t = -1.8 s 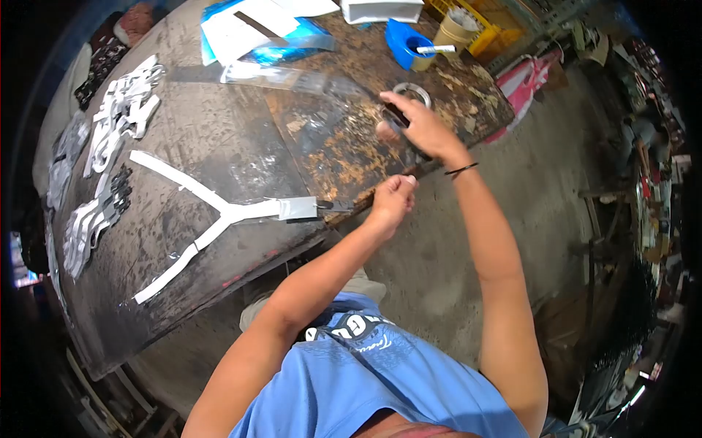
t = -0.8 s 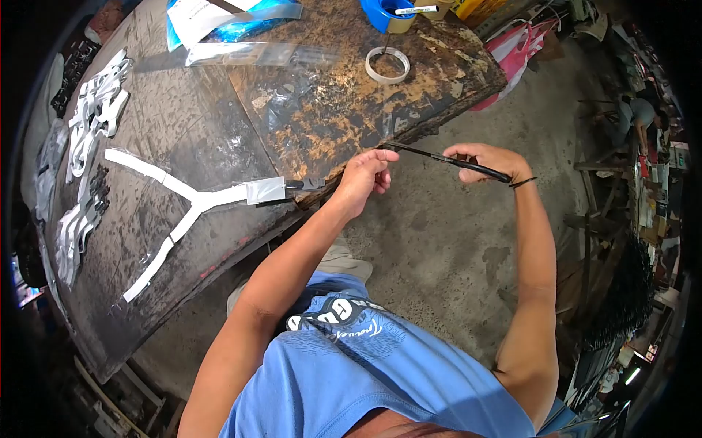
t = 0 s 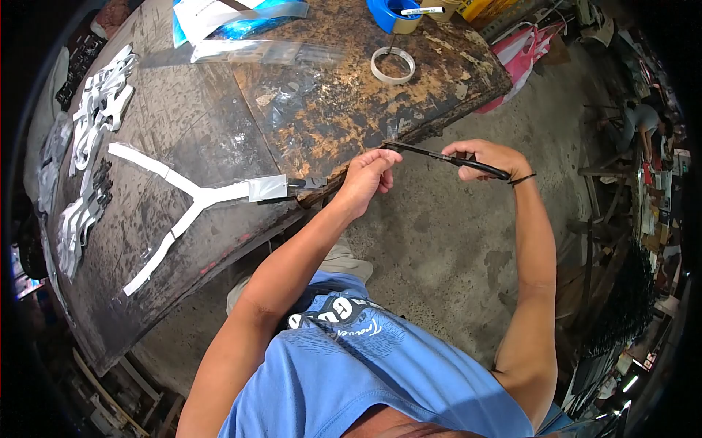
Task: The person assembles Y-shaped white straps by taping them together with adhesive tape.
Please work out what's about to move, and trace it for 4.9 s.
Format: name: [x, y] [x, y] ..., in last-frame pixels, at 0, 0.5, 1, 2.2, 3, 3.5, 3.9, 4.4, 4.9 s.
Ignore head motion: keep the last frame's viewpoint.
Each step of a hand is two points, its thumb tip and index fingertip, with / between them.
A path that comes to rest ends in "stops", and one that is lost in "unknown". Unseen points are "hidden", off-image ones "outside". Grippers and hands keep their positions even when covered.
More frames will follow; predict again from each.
black-handled scissors: [455, 161] [453, 159] [459, 160] [206, 110] [216, 117] stops
left hand: [390, 157]/[398, 160] [391, 154]/[399, 161] [388, 156]/[392, 162] [244, 219]/[251, 210] [286, 250]/[295, 241] [265, 263]/[273, 254] [274, 266]/[281, 254] [312, 243]/[320, 233] [385, 138]/[395, 147]
right hand: [455, 177]/[444, 157] [454, 175]/[444, 156] [465, 181]/[453, 158] [213, 126]/[207, 102] [305, 235]/[313, 233] [326, 248]/[334, 249] [357, 222]/[367, 222] [413, 118]/[423, 109] [409, 127]/[410, 134]

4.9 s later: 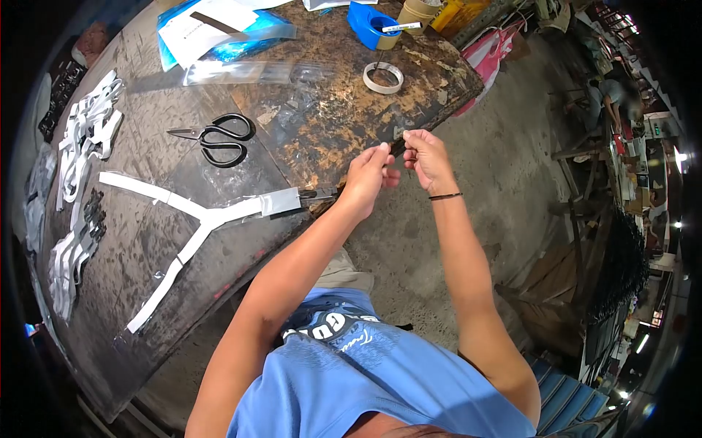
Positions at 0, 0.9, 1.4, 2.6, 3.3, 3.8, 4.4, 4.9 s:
black-handled scissors: [217, 138] [217, 138] [211, 141] [446, 182] [442, 177] [452, 185] [422, 88] [413, 92]
piece of clear tape: [398, 136] [391, 168] hidden [386, 175] [387, 177] [389, 189] [354, 202] [313, 225]
left hand: [387, 144]/[395, 152] [391, 164]/[392, 168] [388, 181]/[387, 170] [383, 179]/[384, 177] [385, 180]/[386, 177] [385, 189]/[385, 187] [348, 218]/[351, 199] [311, 251]/[311, 223]
right hand: [404, 133]/[405, 139] [394, 180]/[392, 179] [225, 134]/[216, 118] [444, 198]/[433, 180] [443, 196]/[429, 175] [460, 205]/[437, 179] [419, 97]/[430, 81] [318, 226]/[321, 214]

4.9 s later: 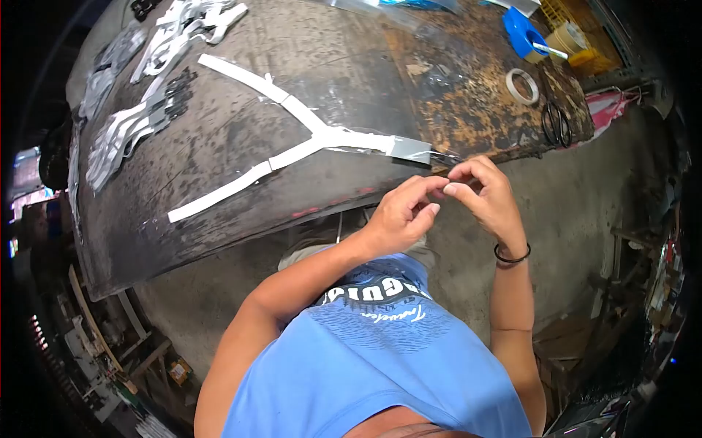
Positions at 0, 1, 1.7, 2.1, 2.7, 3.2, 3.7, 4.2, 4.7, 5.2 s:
white Y-shaped strap in clear plastic: [326, 136] [326, 138] [330, 137] [329, 137] [318, 136] [311, 138] [318, 135] stops
left hand: [433, 207]/[446, 181] [260, 154]/[255, 147] [291, 142]/[281, 144] [293, 140]/[285, 141] [163, 225]/[162, 224] [148, 235]/[144, 234] [181, 224]/[164, 201] [182, 229]/[175, 222] [177, 238]/[176, 228] [177, 234]/[181, 222]
right hand: [450, 187]/[454, 178] [350, 139]/[345, 101] [345, 140]/[338, 101] [335, 140]/[337, 98] stops

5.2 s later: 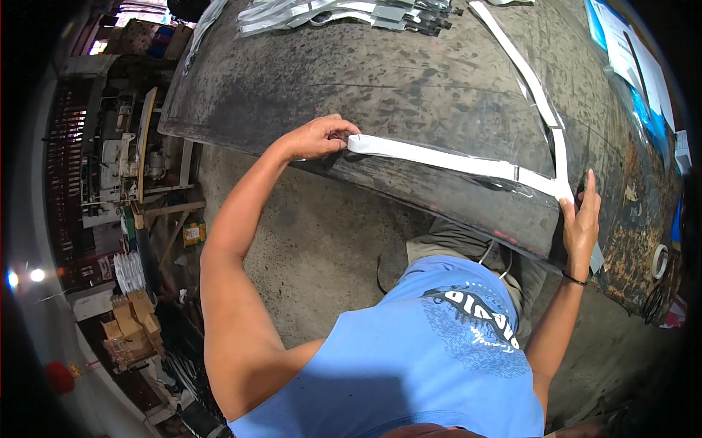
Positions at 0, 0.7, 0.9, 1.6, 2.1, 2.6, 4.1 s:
white Y-shaped strap in clear plastic: [560, 188] [562, 189] [562, 190] [562, 188] [561, 189] [562, 191] [575, 198]
left hand: [344, 145]/[355, 135] [347, 162]/[361, 140] [348, 167]/[360, 147] [341, 150]/[346, 138] [335, 151]/[341, 140] [379, 114]/[385, 97] [565, 194]/[569, 194]
right hand: [567, 200]/[592, 169] [568, 201]/[593, 170] [568, 201]/[592, 170] [568, 202]/[592, 171] [569, 201]/[593, 170] [563, 205]/[595, 175] [573, 214]/[607, 183]

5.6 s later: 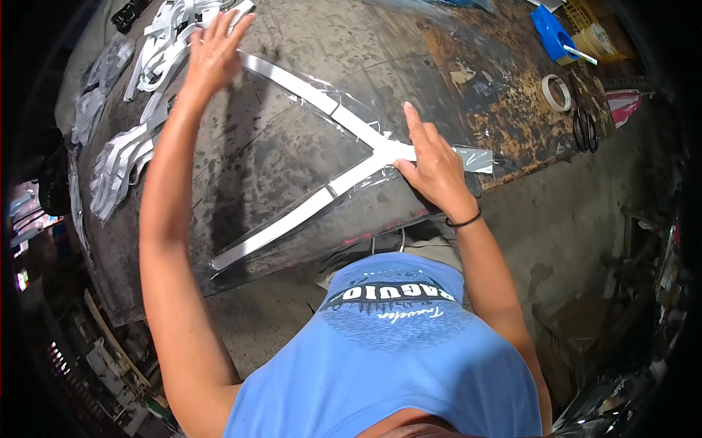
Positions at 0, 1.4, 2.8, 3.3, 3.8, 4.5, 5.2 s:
left hand: [231, 45]/[249, 14] [356, 164]/[345, 165] [369, 160]/[357, 160] [369, 158]/[357, 160] [370, 159]/[358, 161] [388, 155]/[392, 145] [389, 158]/[394, 142]
right hand: [403, 162]/[410, 105] [426, 153]/[429, 113] [435, 151]/[436, 110] [429, 154]/[430, 110] [428, 147]/[426, 107] [428, 174]/[419, 137] [426, 175]/[418, 138]

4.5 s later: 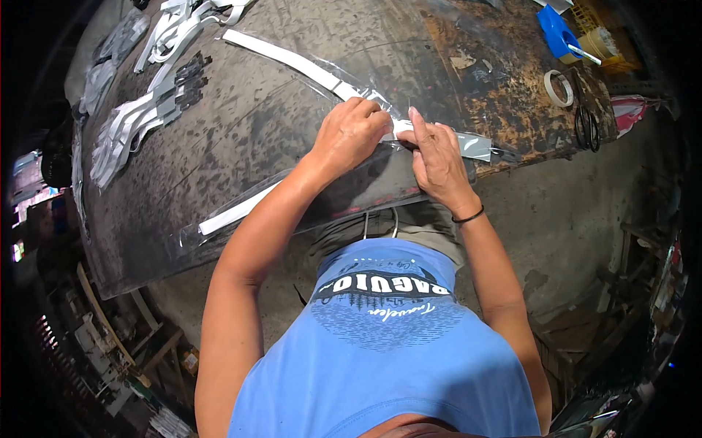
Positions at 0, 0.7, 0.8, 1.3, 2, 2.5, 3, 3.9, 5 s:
left hand: [383, 130]/[387, 120] [384, 133]/[390, 118] [384, 131]/[389, 118] [385, 128]/[386, 120] [382, 121]/[381, 118] [386, 133]/[383, 131] [389, 139]/[385, 137] [380, 149]/[390, 130] [377, 151]/[391, 131]
right hand: [422, 151]/[413, 110] [420, 152]/[412, 111] [421, 153]/[413, 111] [421, 154]/[411, 112] [421, 155]/[412, 112] [421, 155]/[412, 113] [421, 154]/[413, 111] [414, 121]/[410, 99] [404, 124]/[414, 127]

